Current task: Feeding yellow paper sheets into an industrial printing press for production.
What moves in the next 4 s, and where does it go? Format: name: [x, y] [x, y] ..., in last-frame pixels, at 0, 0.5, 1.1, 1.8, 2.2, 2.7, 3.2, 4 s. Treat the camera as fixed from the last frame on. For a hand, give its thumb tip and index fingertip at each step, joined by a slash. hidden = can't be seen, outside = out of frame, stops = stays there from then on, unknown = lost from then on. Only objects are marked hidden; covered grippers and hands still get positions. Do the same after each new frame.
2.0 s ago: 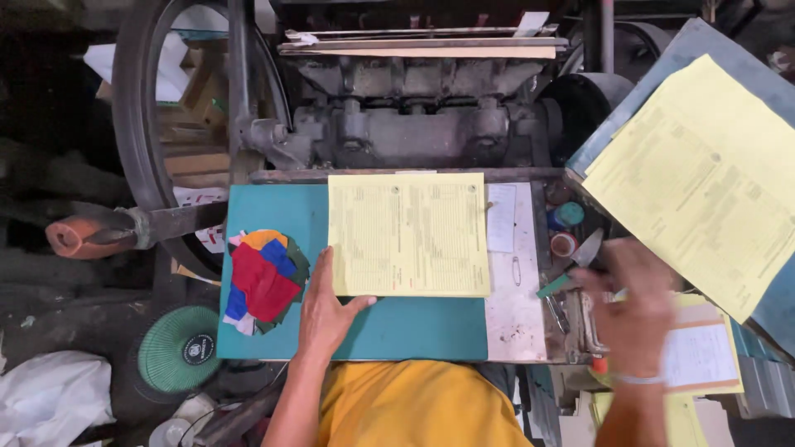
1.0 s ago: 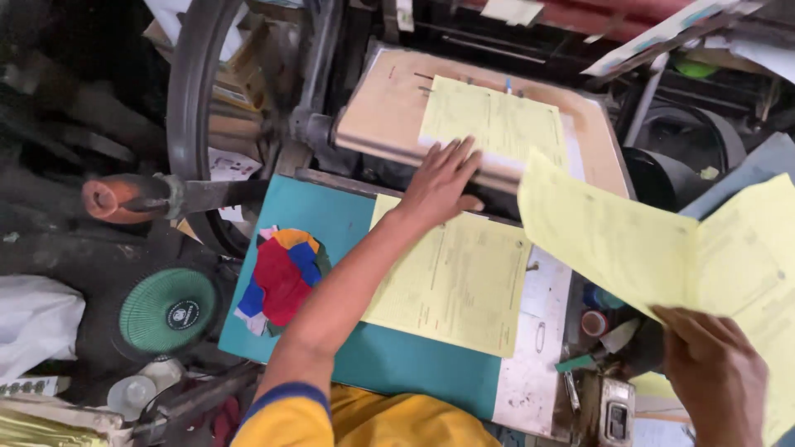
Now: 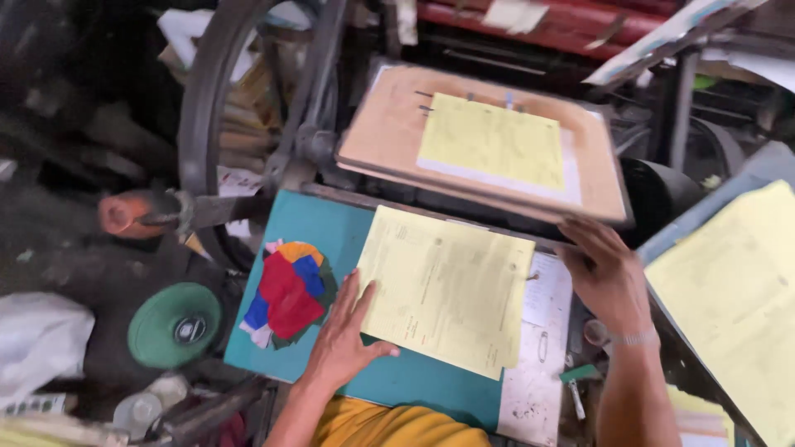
yellow printed sheet: [445, 288] [460, 296] [460, 296] [460, 296] hidden hidden hidden hidden
yellow printed sheet: [493, 140] hidden hidden [481, 220] [440, 300] [447, 292] [443, 277] [455, 301]
yellow printed sheet: [739, 335] [720, 321] [724, 352] [520, 176] [485, 152] hidden hidden [496, 161]
yellow printed sheet: hidden hidden hidden [740, 319] [740, 319] [740, 319] [743, 320] [606, 243]
left hand: [399, 354]/[373, 283] [408, 278]/[414, 237] [405, 237]/[411, 213] [428, 237]/[437, 221] [403, 378]/[392, 329] [394, 357]/[374, 271] [396, 341]/[373, 268] [474, 224]/[466, 175]
right hand: [563, 248]/[565, 224] [712, 402]/[720, 382] outside/[725, 429] [586, 223]/[573, 217] [526, 196]/[519, 183] [688, 380]/[770, 369] [727, 411]/[756, 398] [674, 326]/[658, 311]

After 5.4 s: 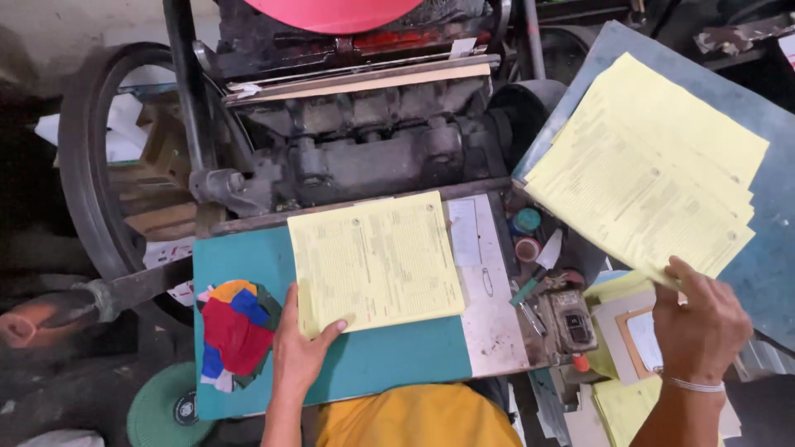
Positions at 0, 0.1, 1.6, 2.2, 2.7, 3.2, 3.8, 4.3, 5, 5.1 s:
yellow printed sheet: hidden hidden [384, 271] [379, 263] [374, 254] [397, 264] hidden hidden hidden hidden
yellow printed sheet: [640, 205] [641, 204] [365, 125] hidden hidden [381, 128] [350, 235] [378, 265] [367, 259] [363, 261]
yellow printed sheet: hidden hidden [613, 207] [638, 194] [621, 205] [510, 165] [390, 122] [383, 113] stops
yellow printed sheet: hidden hidden hidden hidden hidden hidden hidden [569, 191] [638, 210] [636, 205]
left hand: [343, 323]/[292, 284] [341, 322]/[294, 282] [344, 347]/[327, 311] [350, 342]/[296, 284] [343, 332]/[290, 277] [381, 201]/[358, 156] [311, 282]/[317, 262] [354, 347]/[311, 292] [321, 319]/[291, 288] [305, 312]/[273, 286]
right hand: [666, 277]/[672, 273] [652, 278]/[669, 276] [430, 143]/[418, 129] [662, 291]/[676, 268] [686, 296]/[684, 290] unknown

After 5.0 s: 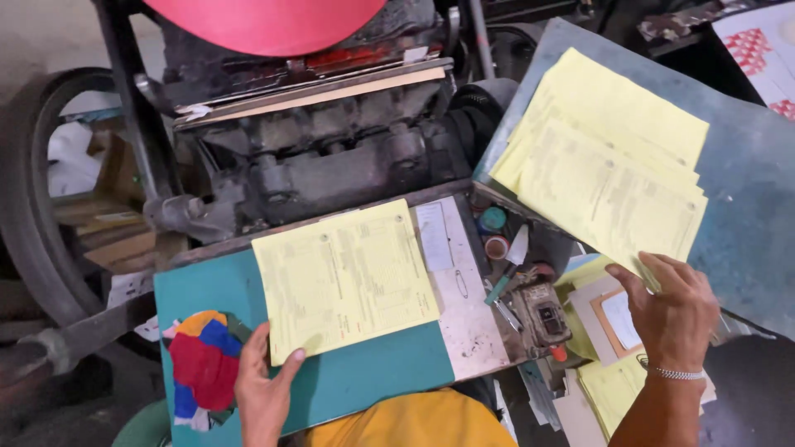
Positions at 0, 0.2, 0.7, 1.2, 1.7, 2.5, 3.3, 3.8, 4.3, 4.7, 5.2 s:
yellow printed sheet: [345, 281] [342, 283] [370, 283] hidden hidden hidden hidden hidden hidden hidden hidden
yellow printed sheet: [343, 127] [343, 127] [343, 127] [337, 260] [359, 284] [347, 274] [371, 282] hidden hidden hidden hidden
yellow printed sheet: [609, 205] [605, 198] [546, 176] [365, 140] [314, 128] hidden [311, 145] [344, 284] [350, 277] [344, 271] [352, 284]
yellow printed sheet: hidden hidden hidden hidden hidden [601, 189] [420, 142] [344, 130] hidden hidden hidden
yellow printed sheet: hidden hidden hidden hidden hidden hidden hidden [585, 176] [585, 176] [586, 184] [589, 204]
left hand: [304, 353]/[268, 324] [287, 348]/[247, 326] [364, 203]/[338, 166] [293, 310]/[296, 284] [341, 369]/[296, 323] [318, 348]/[267, 315] [346, 205]/[318, 172] [326, 364]/[307, 331] [337, 355]/[280, 306] [327, 346]/[270, 303] [314, 280]/[288, 256]
right hand: [623, 268]/[643, 260] [638, 268]/[638, 266] [610, 210]/[588, 208] [438, 144]/[425, 145] [396, 159]/[369, 132] [630, 258]/[638, 255] [472, 170]/[460, 167] [391, 145]/[382, 138] [554, 240]/[589, 194] [618, 253]/[626, 242] [640, 269]/[628, 265]

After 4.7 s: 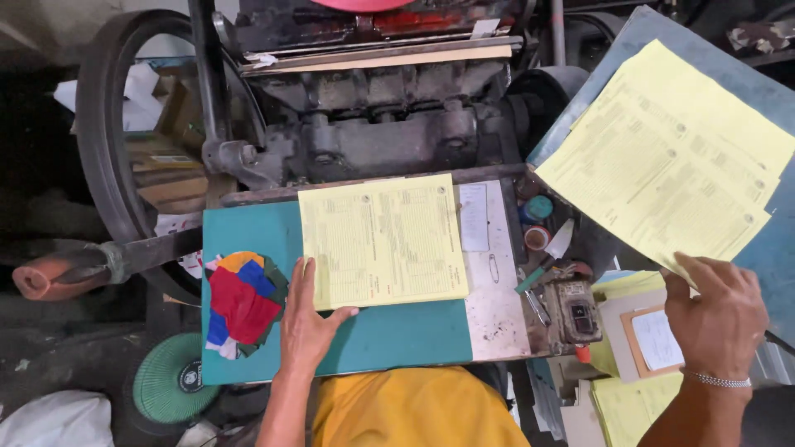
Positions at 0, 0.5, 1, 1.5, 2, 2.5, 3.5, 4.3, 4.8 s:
yellow printed sheet: hidden hidden [379, 137] [381, 256] [392, 247] [388, 246] [391, 263] hidden hidden
yellow printed sheet: [652, 192] [649, 215] [447, 122] [392, 103] hidden hidden [403, 160] [385, 249] [378, 237]
yellow printed sheet: hidden hidden hidden [652, 173] [652, 173] [647, 173] [415, 108] [385, 75] hidden
yellow printed sheet: hidden hidden hidden hidden hidden hidden hidden [643, 169] [666, 175]
left hand: [355, 311]/[309, 259] [354, 244]/[333, 216] [379, 188]/[366, 159] [347, 328]/[331, 288] [362, 323]/[314, 267] [351, 317]/[306, 267] [362, 187]/[357, 164] [358, 327]/[321, 263] [354, 306]/[310, 251]
right hand: [676, 270]/[687, 260] [696, 292]/[683, 286] [509, 152]/[494, 148] [440, 125]/[431, 114] [619, 246]/[675, 212] [686, 268]/[694, 259] [480, 129]/[470, 127] [536, 212]/[561, 178] [667, 255]/[688, 230]

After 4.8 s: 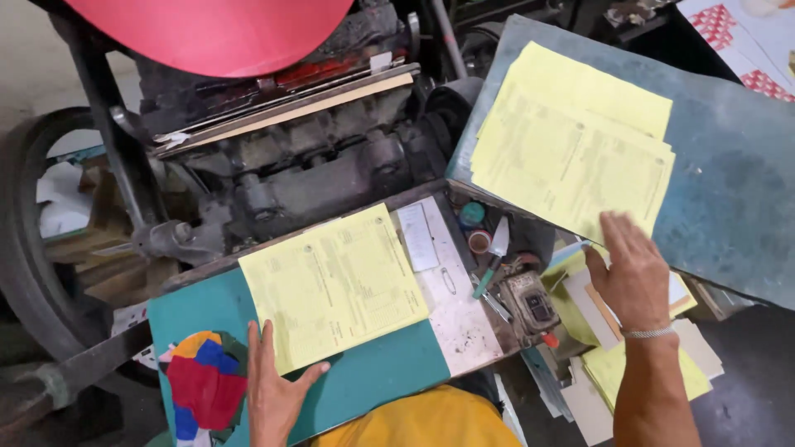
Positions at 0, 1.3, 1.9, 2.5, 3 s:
yellow printed sheet: hidden [300, 276] [330, 299] [340, 294] [343, 306]
yellow printed sheet: [571, 174] [306, 155] [264, 146] stops
yellow printed sheet: hidden hidden [540, 174] [583, 176] [474, 198]
left hand: [324, 366]/[265, 322] [288, 336]/[286, 309] [326, 388]/[274, 329] [320, 371]/[267, 324] [320, 261]/[292, 229]
right hand: [598, 242]/[607, 217] [383, 156]/[375, 157] [497, 240]/[512, 206] [625, 252]/[624, 245] [552, 240]/[536, 234]

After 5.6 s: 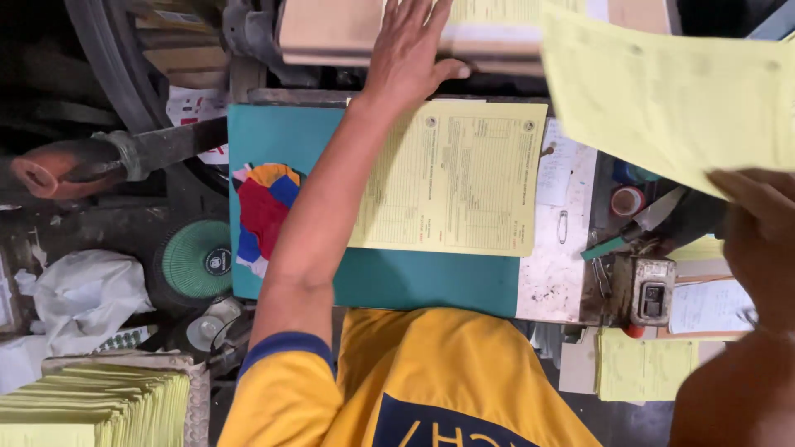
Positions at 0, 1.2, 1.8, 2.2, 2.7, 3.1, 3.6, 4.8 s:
yellow printed sheet: [497, 12] [436, 162] [439, 175] [435, 195] [435, 195] hidden hidden hidden
yellow printed sheet: [671, 99] hidden hidden outside [458, 66] [427, 194] [436, 186] [452, 194]
yellow printed sheet: hidden hidden hidden hidden outside outside outside [610, 71]
left hand: [467, 60]/outside [387, 243]/[336, 180] [382, 237]/[333, 180] [406, 143]/[420, 109] [406, 114]/[413, 95] [383, 269]/[383, 234] [392, 260]/[361, 192] [469, 91]/[448, 15]
right hand: [737, 192]/[713, 190] [743, 176]/[732, 191] unknown

